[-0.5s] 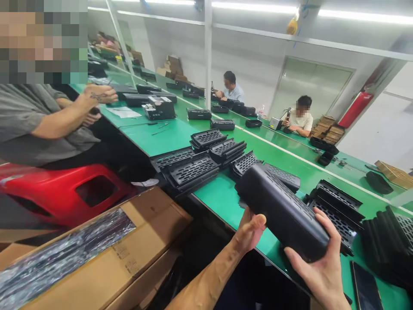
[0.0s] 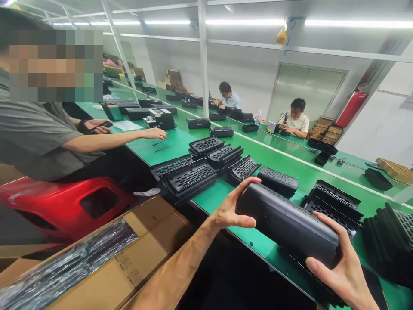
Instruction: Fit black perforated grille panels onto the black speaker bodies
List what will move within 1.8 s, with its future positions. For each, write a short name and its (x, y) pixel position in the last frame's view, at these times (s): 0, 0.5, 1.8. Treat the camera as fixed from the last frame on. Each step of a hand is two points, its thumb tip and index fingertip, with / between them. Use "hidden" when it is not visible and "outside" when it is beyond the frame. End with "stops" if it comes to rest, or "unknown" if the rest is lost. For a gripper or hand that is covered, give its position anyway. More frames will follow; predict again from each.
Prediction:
black speaker body: (287, 224) hidden (297, 228)

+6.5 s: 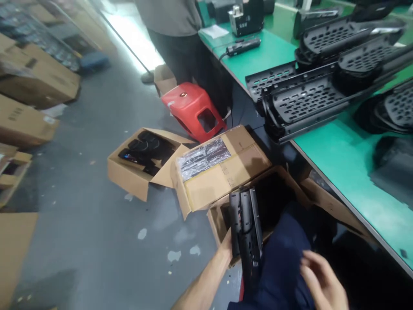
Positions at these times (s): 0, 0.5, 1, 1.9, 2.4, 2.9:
stack of black perforated grille panels: hidden (291, 280) outside outside outside outside

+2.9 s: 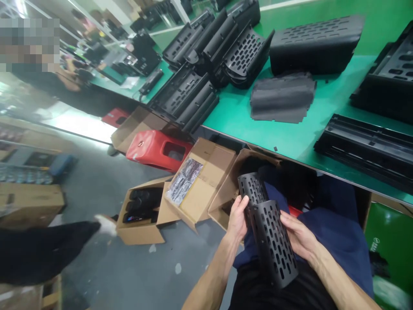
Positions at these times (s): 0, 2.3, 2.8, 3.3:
stack of black perforated grille panels: (268, 232) hidden hidden outside

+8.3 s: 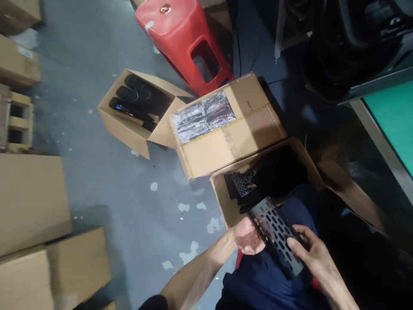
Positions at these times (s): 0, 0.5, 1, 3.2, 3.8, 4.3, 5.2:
black perforated grille panels: (276, 237) (281, 233) (287, 233) (315, 254) (313, 271) outside outside
black perforated grille panel: (244, 185) (244, 185) (242, 182) (243, 203) (288, 302) outside hidden
right hand: (289, 238)/(288, 232) (292, 236)/(294, 234) (300, 237)/(298, 235) (328, 266)/(322, 247) (329, 282)/(329, 244) outside/(327, 287) outside

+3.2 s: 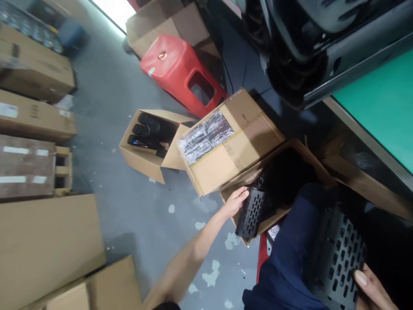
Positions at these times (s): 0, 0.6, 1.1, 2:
black perforated grille panels: (337, 257) (335, 276) outside outside
black perforated grille panel: (250, 213) outside outside hidden
left hand: (251, 192)/(252, 195) (283, 236)/(281, 225) (356, 298)/(345, 278) unknown
right hand: (353, 269)/(343, 248) (352, 287)/(348, 244) outside/(352, 293) outside

